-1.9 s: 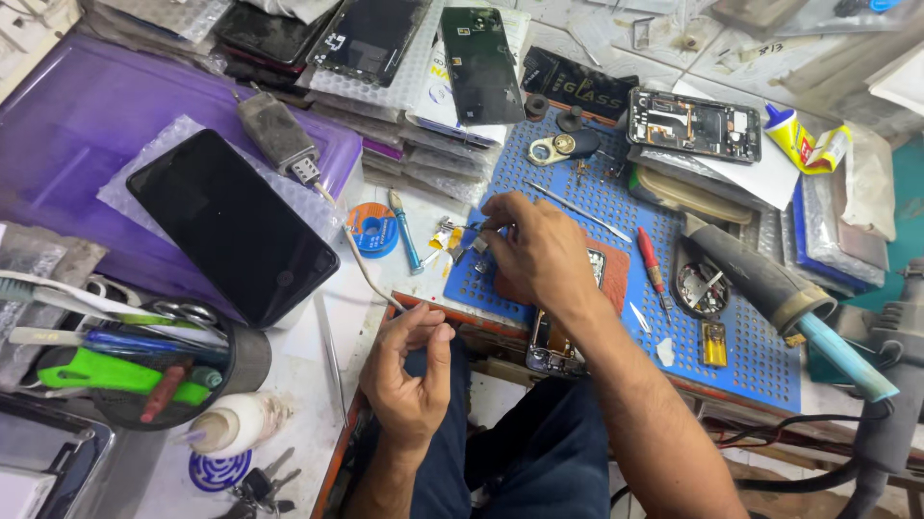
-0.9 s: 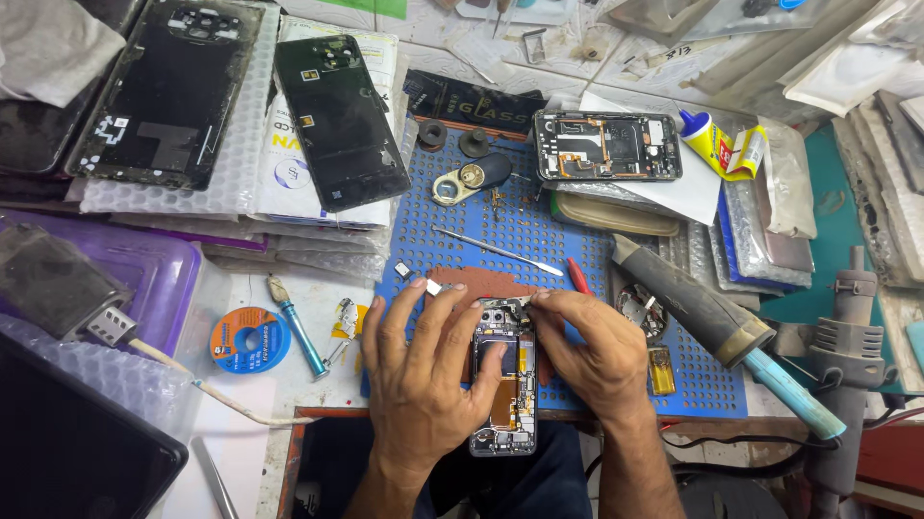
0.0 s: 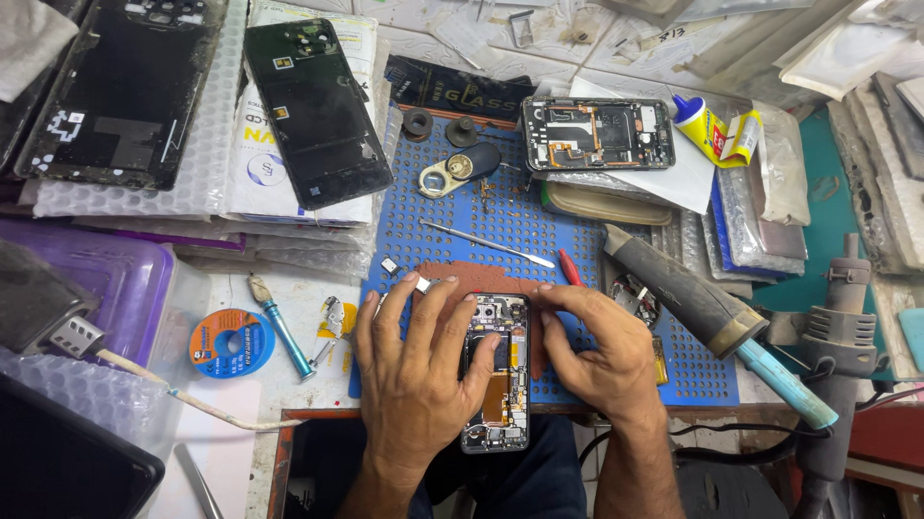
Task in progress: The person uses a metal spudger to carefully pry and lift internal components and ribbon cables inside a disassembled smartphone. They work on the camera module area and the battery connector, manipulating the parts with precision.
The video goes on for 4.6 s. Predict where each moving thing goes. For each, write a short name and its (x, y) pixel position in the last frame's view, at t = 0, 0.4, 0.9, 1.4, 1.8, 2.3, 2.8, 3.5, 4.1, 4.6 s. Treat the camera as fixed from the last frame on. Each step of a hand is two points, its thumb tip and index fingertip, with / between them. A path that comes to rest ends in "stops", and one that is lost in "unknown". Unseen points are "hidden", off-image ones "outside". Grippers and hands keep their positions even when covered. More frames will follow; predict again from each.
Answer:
small dark phone component: (520, 303) (512, 287) (509, 283) (511, 282) (516, 279) (520, 274) (521, 276) (517, 279) (512, 282) (502, 281)
left hand: (495, 338)/(468, 302) (497, 339)/(486, 306) (494, 335)/(468, 288) (501, 329)/(475, 286) (499, 323)/(474, 282) (501, 325)/(476, 274) (503, 329)/(482, 297) (499, 328)/(471, 289) stops
right hand: (547, 312)/(548, 288) (532, 314)/(531, 292) (529, 307)/(522, 286) (522, 313)/(520, 288) (527, 304)/(531, 277) (526, 302)/(531, 279) (530, 293)/(533, 279) (528, 306)/(526, 283) (519, 289)/(513, 263) (506, 287)/(503, 273)

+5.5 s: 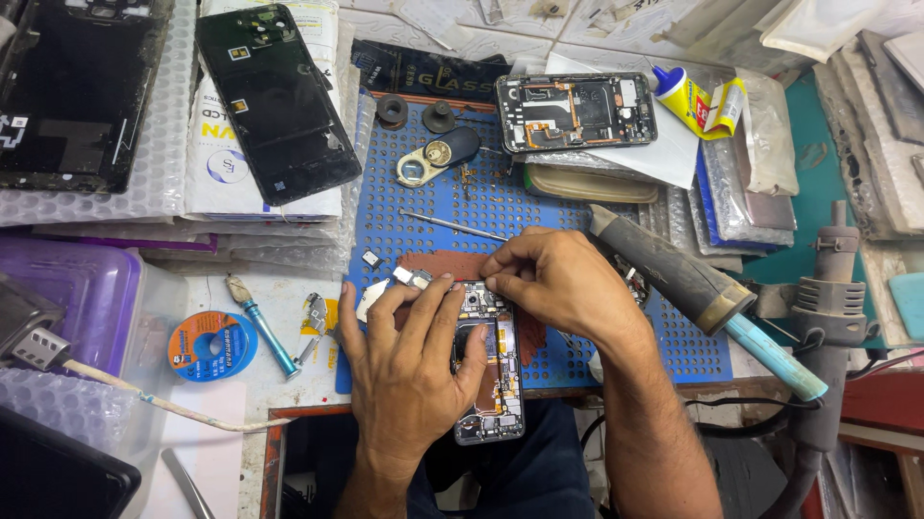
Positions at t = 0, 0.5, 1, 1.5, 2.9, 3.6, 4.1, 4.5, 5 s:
red-handled precision screwdriver: hidden hidden (565, 265) (589, 255) (556, 267) (536, 291) (543, 286) stops
left hand: (484, 329)/(454, 291) (485, 334)/(477, 295) (488, 333)/(479, 297) (486, 338)/(479, 302) stops
right hand: (494, 283)/(493, 269) (500, 275)/(493, 259) (580, 288)/(589, 265) (582, 279)/(650, 217) (546, 287)/(606, 233) (513, 306)/(562, 277) (529, 301)/(567, 267) (518, 307)/(576, 284) (520, 297)/(573, 276)

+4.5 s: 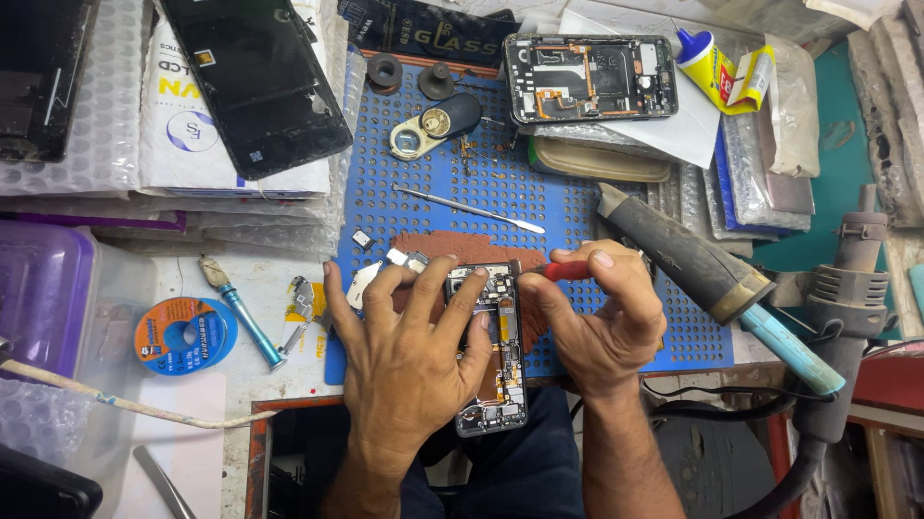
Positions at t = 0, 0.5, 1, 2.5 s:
right hand: (525, 283)/(599, 263) (528, 272)/(595, 254) (525, 279)/(595, 262) (518, 284)/(580, 265)

